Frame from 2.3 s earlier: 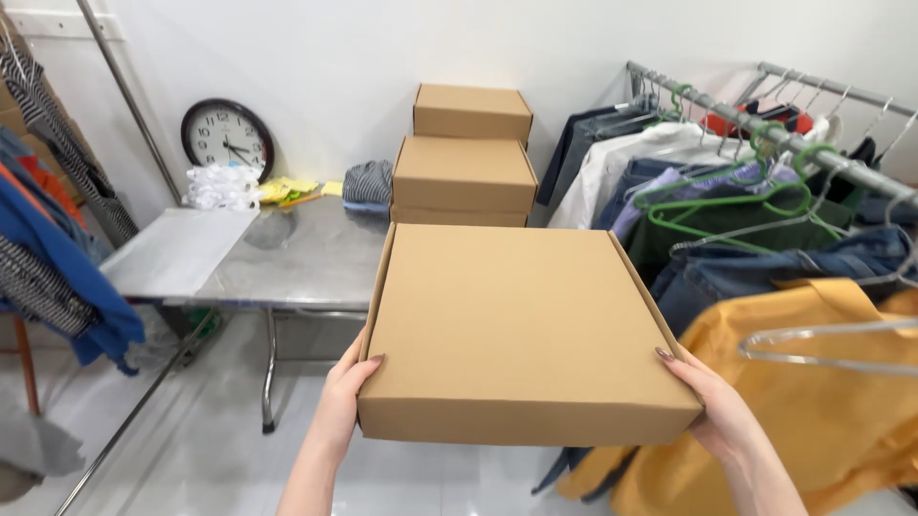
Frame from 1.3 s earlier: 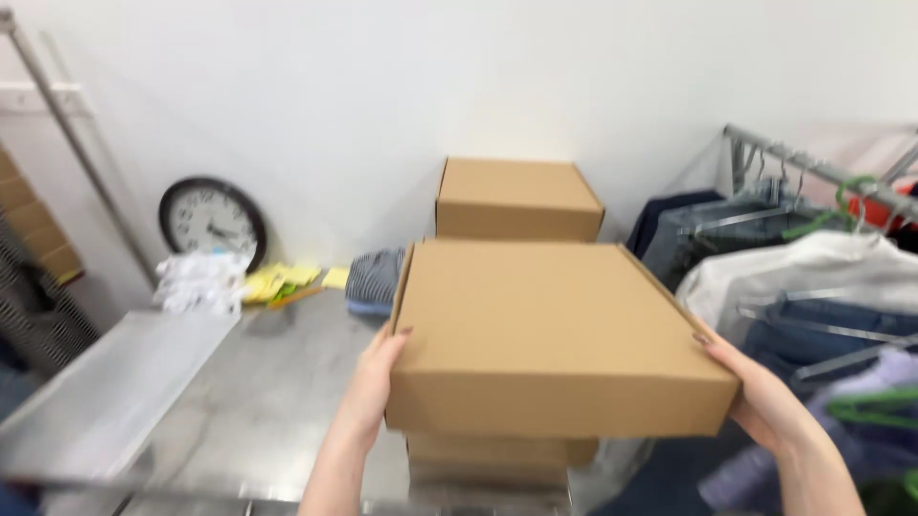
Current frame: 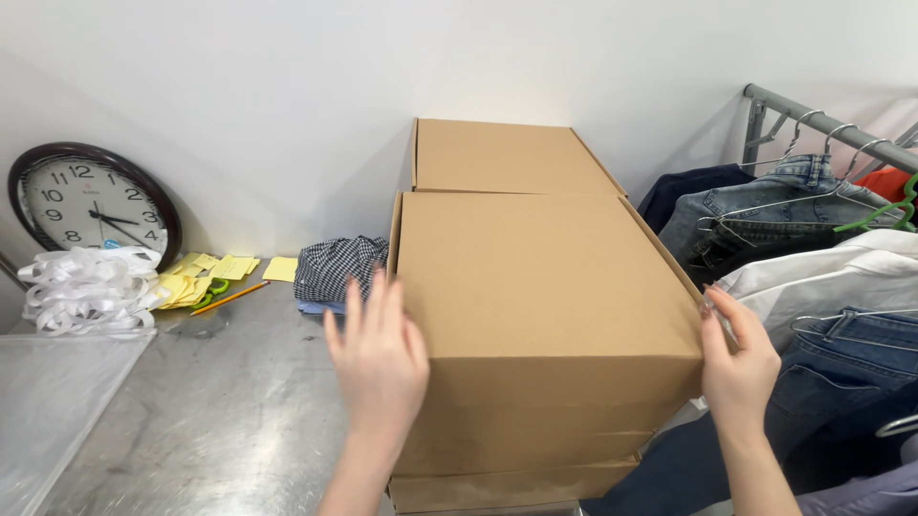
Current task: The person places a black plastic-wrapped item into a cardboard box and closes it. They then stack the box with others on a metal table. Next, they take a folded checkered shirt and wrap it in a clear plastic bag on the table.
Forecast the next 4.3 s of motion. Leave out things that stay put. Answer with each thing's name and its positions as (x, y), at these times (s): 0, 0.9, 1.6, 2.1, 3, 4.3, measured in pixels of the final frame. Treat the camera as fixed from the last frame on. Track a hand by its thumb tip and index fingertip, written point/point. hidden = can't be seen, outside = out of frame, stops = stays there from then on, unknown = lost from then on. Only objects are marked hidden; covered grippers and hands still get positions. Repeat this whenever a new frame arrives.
brown cardboard box: (542, 290) (537, 276) (535, 262) stops
left hand: (402, 322)/(396, 284) (460, 335)/(442, 316) outside outside unknown
right hand: (711, 313)/(707, 294) (667, 340)/(657, 320) outside outside unknown

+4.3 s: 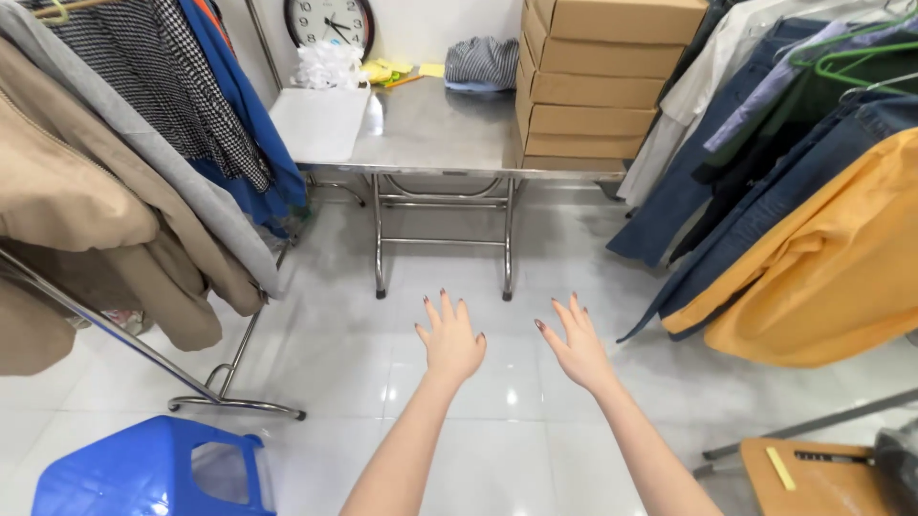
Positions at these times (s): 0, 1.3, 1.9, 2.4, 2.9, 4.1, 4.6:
left hand: (477, 337)/(459, 305) (381, 183)/(374, 168) (397, 131)/(386, 124) (372, 114)/(361, 101) (358, 116)/(353, 109) (359, 105)/(352, 102) (356, 106)/(351, 101)
right hand: (540, 321)/(554, 304) (430, 161)/(444, 156) (431, 115)/(440, 113) (411, 95)/(416, 92) (403, 97)/(408, 94) (405, 94)/(409, 90) unknown

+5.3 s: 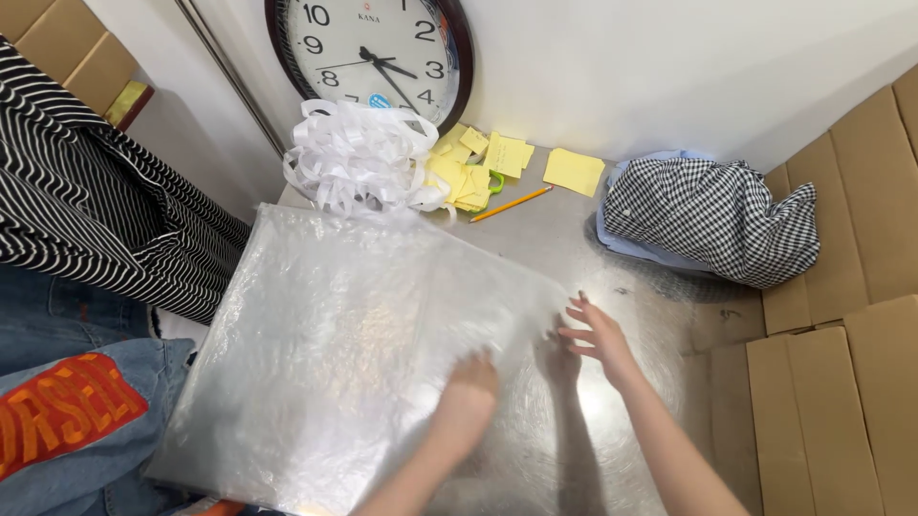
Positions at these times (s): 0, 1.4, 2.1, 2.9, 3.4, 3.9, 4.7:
clear plastic bag: (394, 337) (386, 318) (386, 318) (389, 318) (386, 315) (387, 317) (399, 322)
left hand: (476, 381)/(487, 355) (512, 342)/(494, 357) (513, 340)/(501, 350) (509, 340)/(505, 354) (506, 339)/(499, 359) (502, 341)/(502, 355) (519, 249)/(530, 236)
right hand: (584, 297)/(571, 300) (521, 370)/(525, 340) (519, 378)/(515, 346) (524, 374)/(517, 353) (519, 371)/(512, 362) (514, 376)/(512, 374) (535, 400)/(541, 402)

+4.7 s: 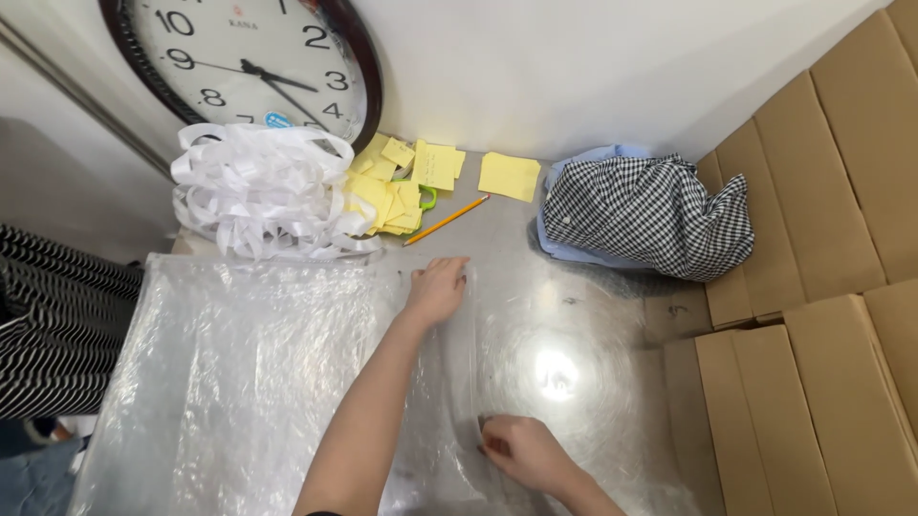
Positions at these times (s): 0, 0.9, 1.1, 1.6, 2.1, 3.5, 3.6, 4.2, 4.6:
clear plastic bag: (333, 380) (348, 376) (348, 377) (350, 377) (355, 378) (355, 377) (354, 379) (348, 380) (342, 384)
left hand: (458, 278)/(468, 261) (471, 278)/(469, 281) (473, 277)/(470, 282) (483, 285)/(480, 289) (469, 265)/(464, 273) (481, 318)/(441, 322) (496, 353)/(454, 361) (482, 372)/(459, 381) (477, 378)/(461, 388)
right hand: (491, 450)/(498, 454) (479, 288)/(478, 291) (478, 286)/(477, 288) (486, 300)/(485, 308) (480, 334)/(482, 347) (505, 455)/(532, 472) (501, 458)/(526, 473) (499, 465)/(518, 479) (495, 472)/(507, 485)

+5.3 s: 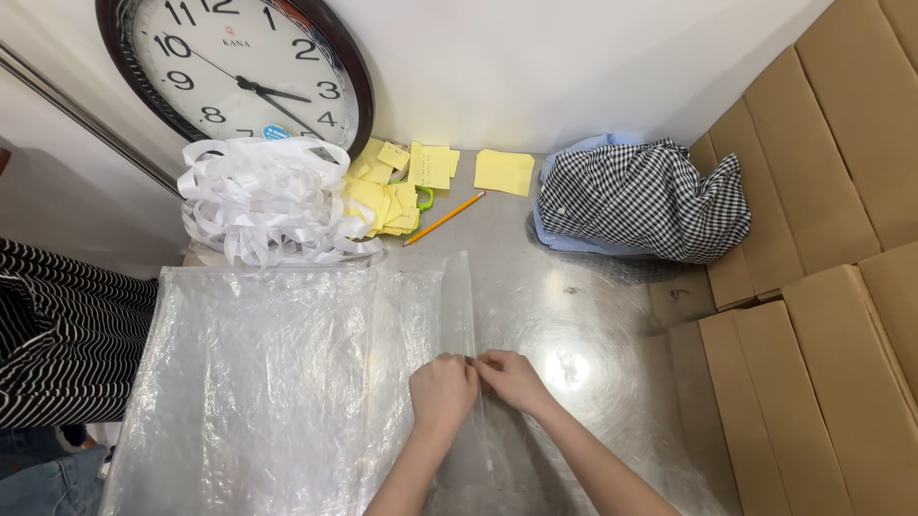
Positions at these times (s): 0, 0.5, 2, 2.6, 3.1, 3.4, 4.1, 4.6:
clear plastic bag: (341, 384) (359, 369) (363, 357) (361, 365) (346, 366) (340, 364) (335, 364) (329, 365)
black-and-white checkered shirt: (644, 199) (644, 199) (581, 357) (574, 350) (566, 360) (548, 360) (521, 363) (491, 358)
left hand: (459, 368)/(458, 385) (430, 350)/(434, 372) (465, 346)/(465, 362) (470, 350)/(469, 363) (464, 359)/(462, 359) (469, 343)/(466, 353) (471, 349)/(469, 358) (475, 352)/(472, 358)
right hand: (472, 360)/(476, 383) (518, 340)/(512, 342) (590, 323)/(603, 322) (583, 313)/(583, 263) (536, 343)/(503, 334) (489, 354)/(489, 355) (525, 329)/(543, 303) (495, 342)/(496, 334)

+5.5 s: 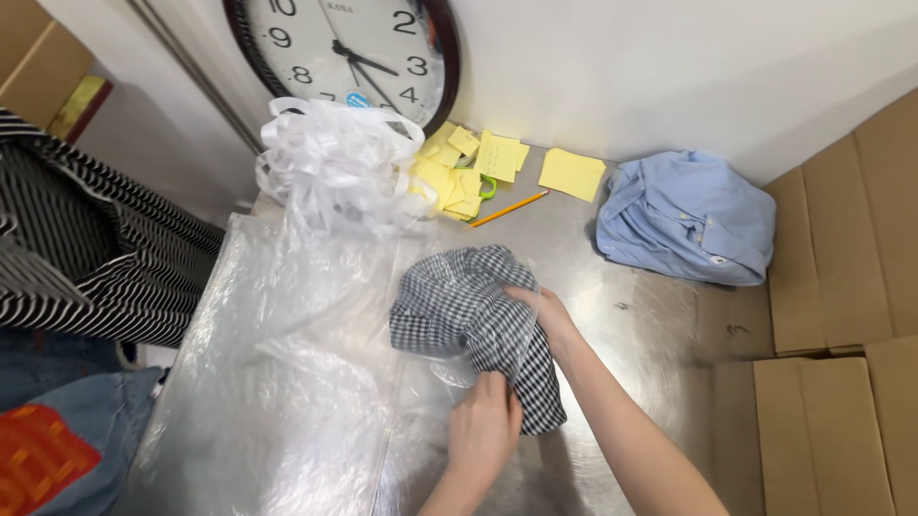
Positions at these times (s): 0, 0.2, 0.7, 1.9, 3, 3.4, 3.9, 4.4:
clear plastic bag: (399, 301) (389, 312) (398, 319) (361, 355) (374, 358) (403, 367) (405, 369) (402, 383)
black-and-white checkered shirt: (480, 322) (481, 330) (497, 336) (388, 345) (422, 366) (449, 374) (372, 347) (364, 349)
left hand: (513, 398)/(500, 398) (490, 423)/(464, 420) (484, 434)/(486, 440) (512, 458)/(514, 481) (543, 398)/(524, 411) (564, 428)/(566, 437) (564, 438)/(565, 444) (404, 464)/(392, 510)
right hand: (505, 290)/(506, 287) (503, 288)/(509, 274) (546, 424)/(566, 323) (402, 392)/(402, 386) (464, 388)/(474, 318) (450, 433)/(470, 344) (369, 417)/(378, 337) (400, 422)/(394, 358)

